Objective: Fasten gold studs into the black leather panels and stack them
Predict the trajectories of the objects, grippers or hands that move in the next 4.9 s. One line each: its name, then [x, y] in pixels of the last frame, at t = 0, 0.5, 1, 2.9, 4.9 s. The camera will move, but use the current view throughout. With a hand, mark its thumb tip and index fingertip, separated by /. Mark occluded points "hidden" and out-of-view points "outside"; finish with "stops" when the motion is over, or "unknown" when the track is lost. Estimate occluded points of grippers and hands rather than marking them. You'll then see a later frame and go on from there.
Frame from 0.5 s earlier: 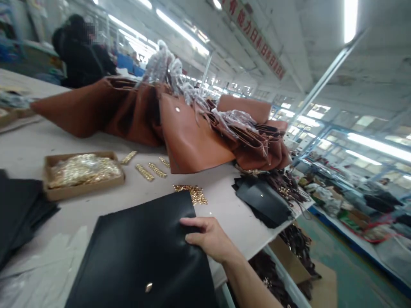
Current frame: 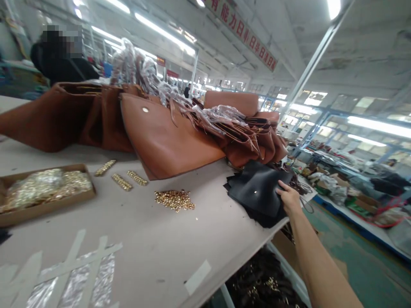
black leather panel: [262, 188] [226, 206] stops

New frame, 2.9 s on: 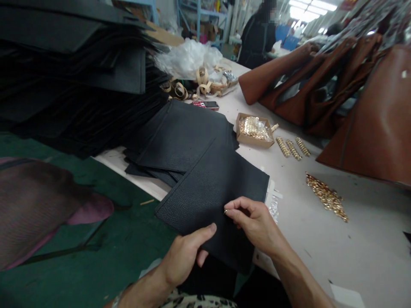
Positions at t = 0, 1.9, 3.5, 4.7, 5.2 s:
black leather panel: [215, 201] [278, 221] [279, 215] outside outside
gold stud cap: hidden hidden [283, 230] outside hidden
left hand: [216, 225]/[210, 255] [257, 252]/[279, 231] [287, 274]/[286, 244] unknown
right hand: [229, 210]/[226, 212] [336, 211]/[325, 206] [285, 229]/[287, 233] outside unknown

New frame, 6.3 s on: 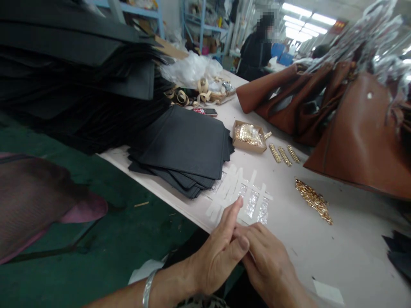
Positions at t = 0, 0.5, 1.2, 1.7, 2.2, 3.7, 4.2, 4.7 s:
black leather panel: [183, 144] [183, 144] [183, 144] [188, 148] [201, 198] hidden [259, 210] [262, 213]
left hand: [246, 239]/[238, 199] [226, 259]/[211, 196] [185, 223]/[180, 183] [165, 185]/[174, 180] [188, 209]/[193, 212] unknown
right hand: [243, 243]/[231, 239] [211, 234]/[203, 229] [178, 219]/[167, 213] [211, 150]/[201, 149] [223, 206]/[212, 207] unknown

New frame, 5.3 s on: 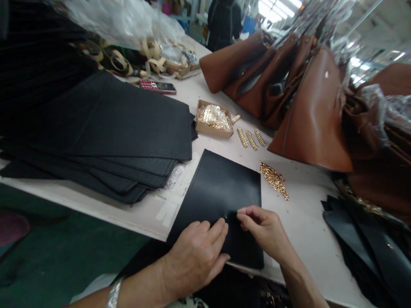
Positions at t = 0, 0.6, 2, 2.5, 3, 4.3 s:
black leather panel: [222, 205] [217, 203] [344, 228] [359, 233] [385, 242] hidden
handful of gold studs: hidden hidden hidden hidden [216, 245] [165, 220]
gold stud cap: [238, 212] [225, 219] [336, 226] hidden hidden hidden
right hand: [240, 213]/[237, 215] [227, 218]/[226, 222] outside/[409, 235] unknown

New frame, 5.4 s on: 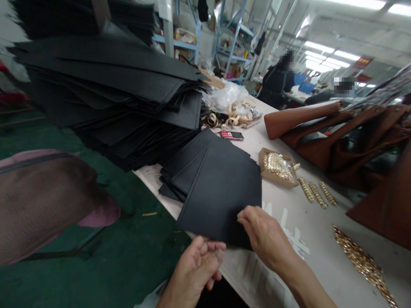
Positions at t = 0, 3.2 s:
right hand: [242, 218]/[240, 224] [371, 263]/[378, 265]

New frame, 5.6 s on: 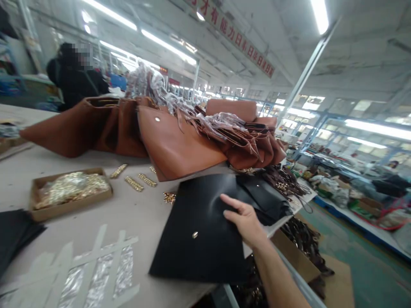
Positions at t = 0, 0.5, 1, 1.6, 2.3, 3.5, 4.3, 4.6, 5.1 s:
black leather panel: [200, 229] [259, 191] [259, 195] stops
black leather panel: [13, 233] [13, 233] [13, 233] [13, 233] hidden hidden hidden outside [126, 279]
gold stud cap: [195, 234] [256, 189] hidden hidden hidden hidden [255, 189] stops
right hand: [223, 215]/[220, 197] [278, 181]/[279, 181] unknown

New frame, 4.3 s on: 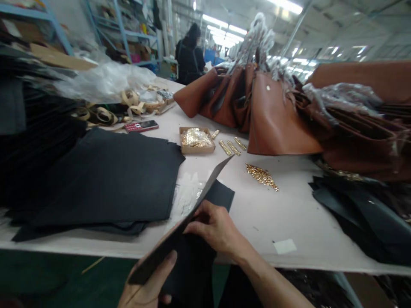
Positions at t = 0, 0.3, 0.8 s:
black leather panel: [183, 222] [206, 218] [237, 213]

